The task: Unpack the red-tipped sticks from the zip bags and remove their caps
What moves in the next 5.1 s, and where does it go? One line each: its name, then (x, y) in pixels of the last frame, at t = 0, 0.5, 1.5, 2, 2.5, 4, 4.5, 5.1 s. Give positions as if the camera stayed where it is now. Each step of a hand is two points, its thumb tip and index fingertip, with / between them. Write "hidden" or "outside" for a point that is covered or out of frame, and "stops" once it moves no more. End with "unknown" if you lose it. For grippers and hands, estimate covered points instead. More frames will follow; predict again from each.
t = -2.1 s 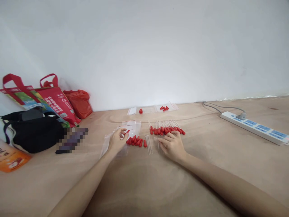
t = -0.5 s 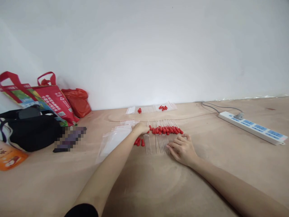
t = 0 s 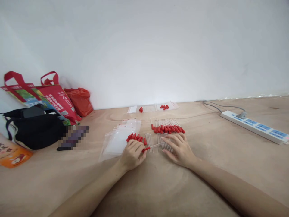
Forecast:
red rubber cap: (146, 149) (152, 153) (153, 159) (129, 137) (128, 136) hidden hidden hidden
clear glass dropper tube: (156, 145) (158, 153) (160, 158) (164, 139) (153, 138) hidden hidden hidden
red rubber cap: hidden hidden hidden hidden hidden (148, 140) (152, 149) (152, 155)
clear glass dropper tube: hidden hidden hidden hidden hidden (158, 133) (160, 149) (164, 155)
left hand: (145, 149)/(145, 150) (153, 155)/(154, 150) (152, 158)/(151, 162) (127, 140)/(130, 136) (129, 131)/(129, 133) (146, 142)/(145, 143) (151, 151)/(151, 149) (151, 154)/(150, 156)
right hand: (165, 150)/(162, 140) (160, 153)/(158, 151) (164, 159)/(163, 160) (173, 145)/(167, 142) (154, 141)/(156, 144) (168, 142)/(165, 134) (161, 150)/(161, 150) (167, 152)/(169, 155)

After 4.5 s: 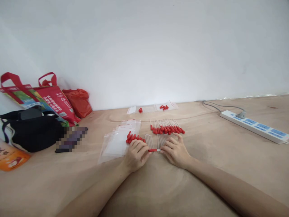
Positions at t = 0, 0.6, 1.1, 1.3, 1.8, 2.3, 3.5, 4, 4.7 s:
red rubber cap: (152, 150) (152, 156) (127, 131) (127, 130) (126, 136) hidden hidden hidden hidden
clear glass dropper tube: (160, 150) (164, 156) (164, 140) (159, 141) hidden hidden hidden hidden hidden
red rubber cap: hidden hidden hidden hidden hidden hidden (153, 150) (154, 154) (138, 141)
clear glass dropper tube: hidden hidden hidden hidden hidden hidden (161, 148) (160, 153) (166, 138)
left hand: (151, 153)/(151, 150) (151, 156)/(149, 158) (128, 134)/(129, 128) (127, 132)/(124, 128) (126, 132)/(127, 133) (141, 134)/(140, 136) (149, 153)/(149, 153) (154, 156)/(156, 152) (136, 145)/(140, 140)
right hand: (161, 151)/(161, 151) (167, 153)/(169, 156) (169, 143)/(164, 142) (162, 141)/(161, 143) (150, 149)/(155, 147) (165, 145)/(166, 146) (164, 151)/(161, 141) (163, 153)/(160, 151) (174, 144)/(169, 141)

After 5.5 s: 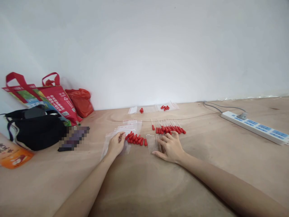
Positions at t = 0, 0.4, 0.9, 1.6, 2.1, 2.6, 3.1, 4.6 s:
red rubber cap: (153, 128) (153, 128) (154, 136) (155, 152) (155, 157) (156, 158) (140, 148) hidden
clear glass dropper tube: (152, 122) (152, 122) (155, 132) (161, 152) (162, 156) (162, 157) (167, 141) hidden
left hand: (125, 135)/(126, 134) (144, 130)/(143, 132) (150, 124)/(148, 125) (154, 152)/(154, 154) (156, 157)/(154, 157) (155, 158)/(154, 161) (137, 149)/(142, 145) (158, 129)/(154, 133)
right hand: (154, 151)/(158, 143) (170, 146)/(172, 148) (174, 143)/(175, 147) (163, 154)/(161, 148) (165, 157)/(163, 156) (167, 158)/(165, 158) (175, 148)/(169, 145) (176, 142)/(176, 144)

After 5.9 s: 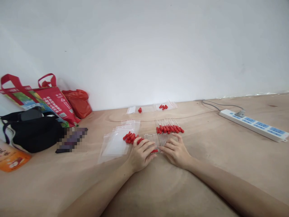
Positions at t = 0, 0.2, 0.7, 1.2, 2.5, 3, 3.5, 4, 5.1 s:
red rubber cap: (155, 151) (155, 152) (156, 155) (141, 152) hidden hidden hidden hidden hidden
clear glass dropper tube: (161, 150) (160, 152) (162, 155) (168, 143) hidden hidden hidden hidden hidden
red rubber cap: hidden hidden hidden hidden (158, 130) (159, 130) (158, 129) (150, 146) (135, 141)
clear glass dropper tube: hidden hidden hidden hidden (156, 124) (157, 123) (157, 123) (158, 146) (163, 142)
left hand: (156, 153)/(156, 150) (154, 153)/(156, 153) (154, 154)/(154, 157) (140, 152)/(145, 150) (132, 130)/(132, 129) (164, 131)/(162, 129) (158, 131)/(160, 130) (145, 148)/(148, 145) (134, 142)/(137, 139)
right hand: (162, 151)/(159, 150) (162, 152)/(160, 152) (164, 154)/(163, 155) (173, 146)/(170, 146) (167, 142)/(168, 140) (174, 138)/(173, 140) (175, 138)/(173, 139) (160, 148)/(157, 142) (169, 145)/(165, 142)

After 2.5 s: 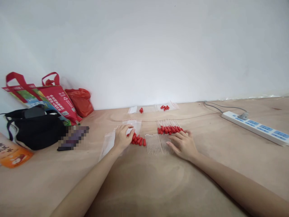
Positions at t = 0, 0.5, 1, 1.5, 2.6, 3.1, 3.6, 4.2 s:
red rubber cap: (159, 131) (160, 130) (159, 130) (151, 147) (136, 141) (124, 135) hidden hidden
clear glass dropper tube: (158, 124) (158, 124) (159, 123) (159, 146) (164, 143) (160, 140) hidden hidden
left hand: (133, 129)/(134, 129) (165, 131)/(164, 129) (159, 131)/(161, 130) (146, 148)/(149, 145) (135, 142)/(138, 139) (124, 134)/(123, 131) (122, 134)/(123, 132) (136, 140)/(137, 139)
right hand: (168, 142)/(169, 140) (176, 139)/(174, 141) (176, 139)/(174, 140) (161, 149)/(158, 143) (170, 145)/(166, 143) (162, 141)/(161, 142) (163, 137)/(164, 136) (168, 128)/(166, 128)

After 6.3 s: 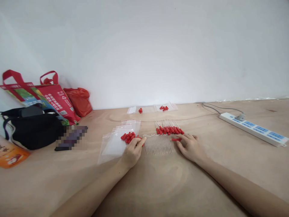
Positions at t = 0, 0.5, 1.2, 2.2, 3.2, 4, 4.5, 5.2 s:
red rubber cap: (176, 140) (170, 136) stops
clear glass dropper tube: (147, 137) (149, 143) hidden hidden hidden hidden hidden hidden
red rubber cap: hidden hidden (172, 130) (162, 151) (175, 139) stops
clear glass dropper tube: hidden hidden hidden (155, 151) (146, 141) (150, 143) hidden hidden
red-capped glass dropper: hidden hidden hidden hidden hidden hidden (175, 130) (166, 131)
left hand: (141, 144)/(148, 137) (150, 149)/(153, 143) (149, 151)/(149, 146) (153, 151)/(154, 151) (140, 145)/(144, 142) (151, 146)/(154, 146) (155, 155)/(155, 146) (149, 143)/(148, 132)
right hand: (178, 141)/(175, 138) (172, 138)/(172, 139) (169, 129)/(169, 129) (162, 152)/(161, 150) (176, 141)/(173, 141) (173, 138)/(173, 140) (175, 133)/(175, 132) (174, 135)/(170, 133)

